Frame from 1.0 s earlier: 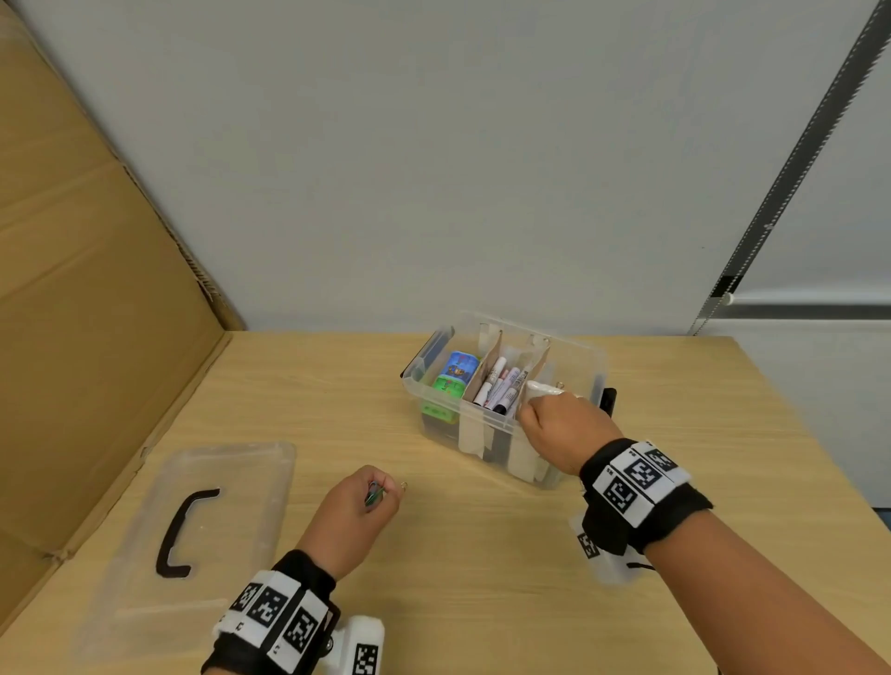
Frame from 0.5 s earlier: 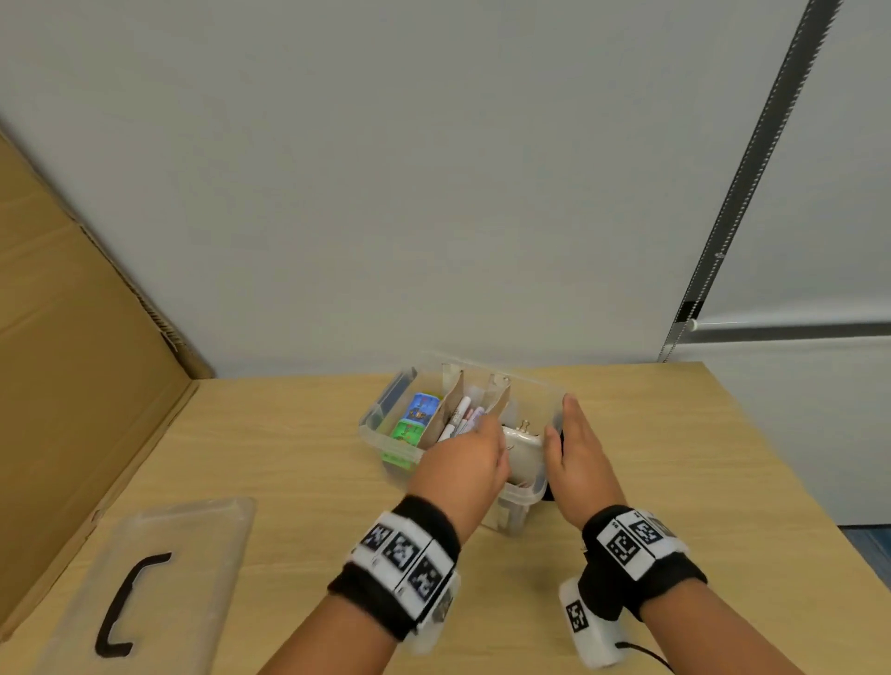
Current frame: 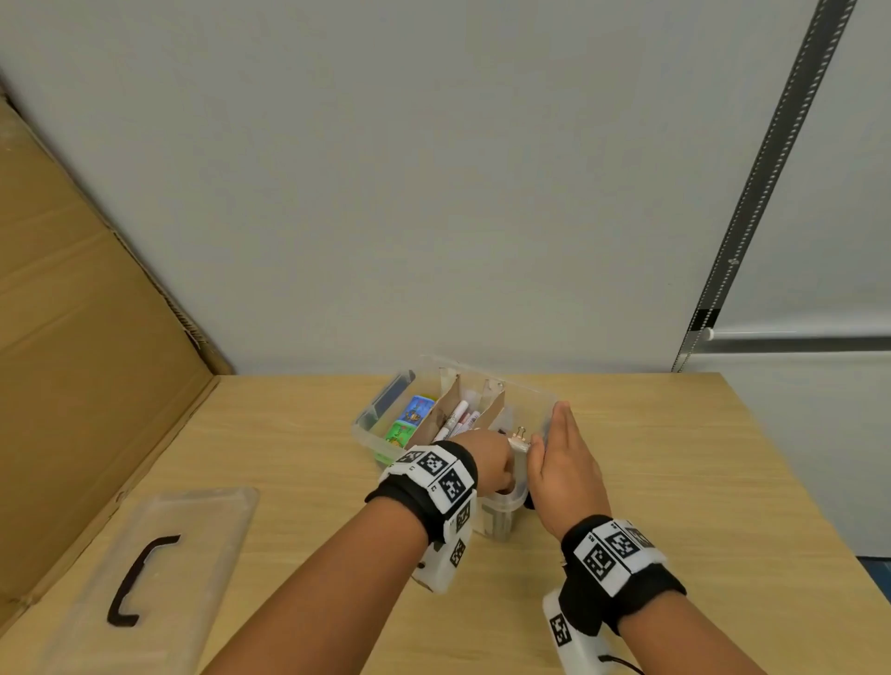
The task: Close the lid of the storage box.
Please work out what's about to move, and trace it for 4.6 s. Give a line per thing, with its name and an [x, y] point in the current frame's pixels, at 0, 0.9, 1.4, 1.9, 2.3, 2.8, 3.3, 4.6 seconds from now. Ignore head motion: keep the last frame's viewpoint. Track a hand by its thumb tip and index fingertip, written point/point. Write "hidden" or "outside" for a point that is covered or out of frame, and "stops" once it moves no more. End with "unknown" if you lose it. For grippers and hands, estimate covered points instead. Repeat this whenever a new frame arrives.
clear plastic lid with black handle: [157, 580] [170, 580] [164, 581] [203, 510] [367, 434] [466, 429] [442, 439] [439, 437]
clear plastic storage box with compartments: [457, 434] [457, 434] [457, 434] [457, 434] [457, 434] [457, 434] [439, 469] [440, 468]
left hand: [501, 473]/[490, 483] [152, 544]/[127, 515] [126, 550]/[111, 520] [167, 450]/[180, 403] [298, 401]/[257, 353] [406, 396]/[389, 367] [381, 419]/[357, 392] [400, 439]/[353, 417]
right hand: [536, 436]/[561, 401] [291, 517]/[289, 482] [215, 566]/[235, 513] [230, 438]/[275, 406] [470, 398]/[473, 405] [545, 442]/[555, 428] [527, 428]/[539, 399] [469, 421]/[532, 390]

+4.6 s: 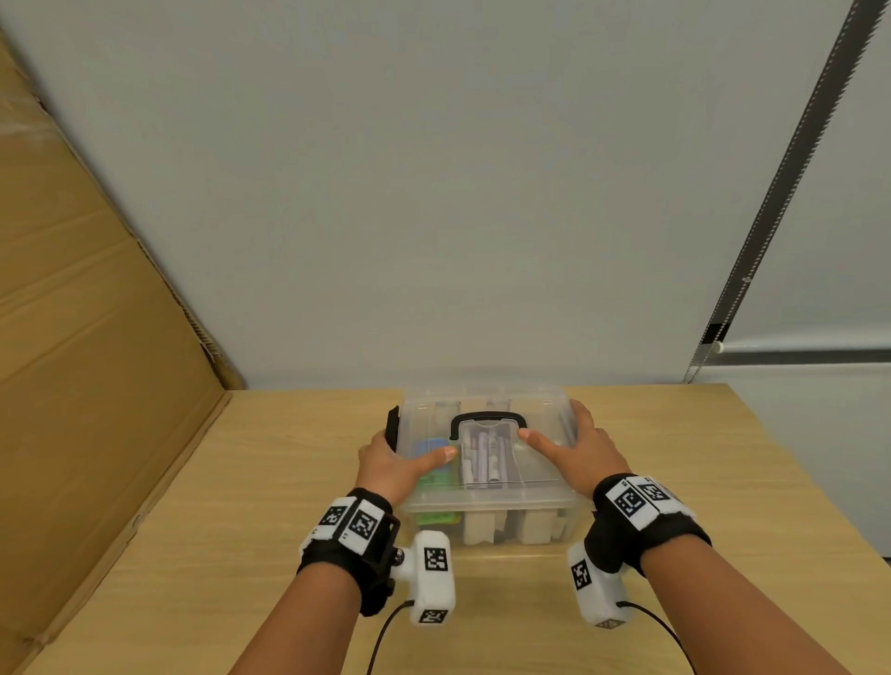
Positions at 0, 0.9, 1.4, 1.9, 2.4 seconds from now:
left hand: [454, 450]/[394, 430] [461, 454]/[395, 408] [460, 451]/[406, 412] [457, 448]/[404, 411] [433, 435]/[397, 424]
right hand: [520, 431]/[571, 400] [510, 438]/[570, 379] [517, 441]/[568, 388] [526, 436]/[558, 399] [552, 446]/[575, 406]

